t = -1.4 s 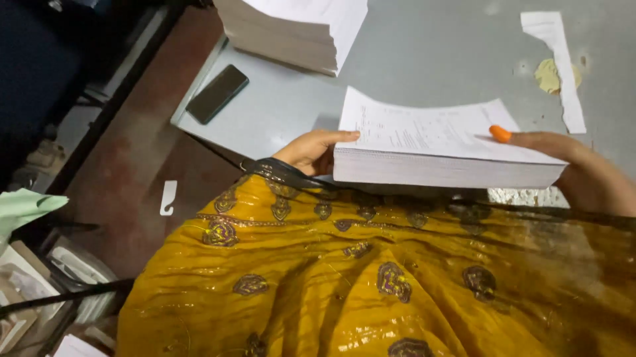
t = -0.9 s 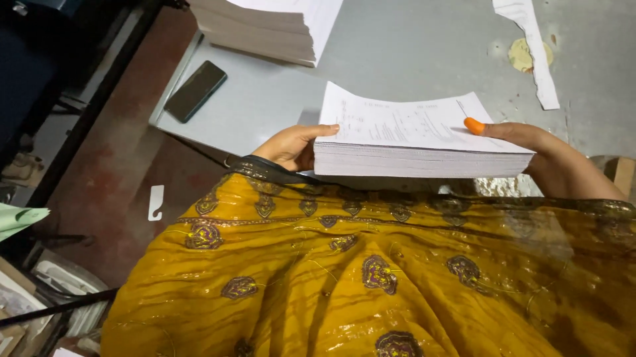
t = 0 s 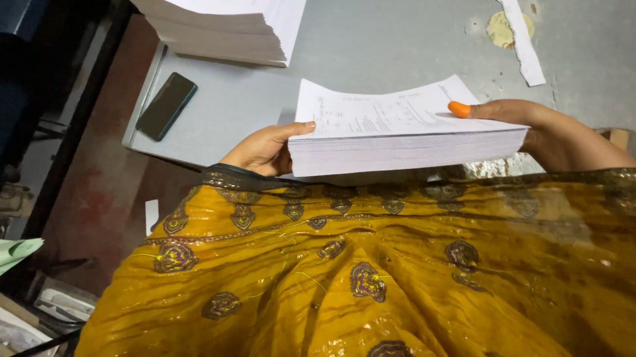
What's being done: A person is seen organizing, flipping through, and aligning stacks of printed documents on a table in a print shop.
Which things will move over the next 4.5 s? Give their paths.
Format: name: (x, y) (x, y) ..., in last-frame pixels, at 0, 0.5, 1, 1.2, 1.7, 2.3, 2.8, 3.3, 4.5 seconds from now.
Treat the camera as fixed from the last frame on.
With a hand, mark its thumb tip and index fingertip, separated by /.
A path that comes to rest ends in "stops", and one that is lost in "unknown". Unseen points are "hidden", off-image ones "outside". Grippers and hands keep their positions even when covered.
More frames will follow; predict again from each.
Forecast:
thick stack of printed white sheets: (397, 126) (414, 126) (423, 127) (417, 126) (419, 130) (418, 127) (417, 128) (405, 147) (400, 92)
left hand: (321, 122)/(330, 136) (335, 122)/(342, 136) (345, 140)/(351, 145) (344, 151)/(348, 141) (346, 156)/(348, 143) (343, 157)/(346, 144) (344, 158)/(347, 143) (326, 173)/(327, 157) (327, 126)/(298, 92)

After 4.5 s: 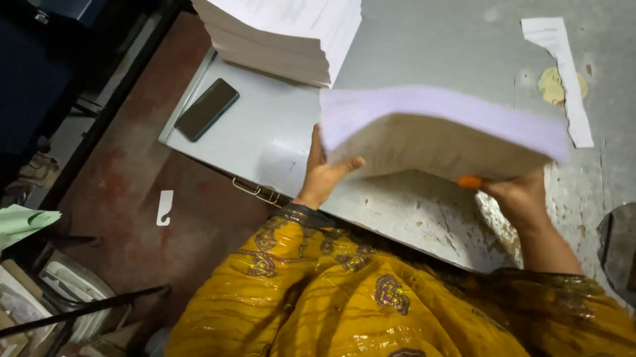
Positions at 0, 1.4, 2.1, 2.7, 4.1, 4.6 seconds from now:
thick stack of printed white sheets: (439, 137) (439, 146) (411, 201) (400, 222) outside outside
left hand: (361, 159)/(336, 119) (349, 166)/(338, 133) (368, 185)/(354, 145) (371, 213)/(363, 183) outside outside
right hand: (473, 179)/(497, 135) (480, 172)/(495, 148) (409, 193)/(357, 116) (413, 212)/(358, 146) outside outside

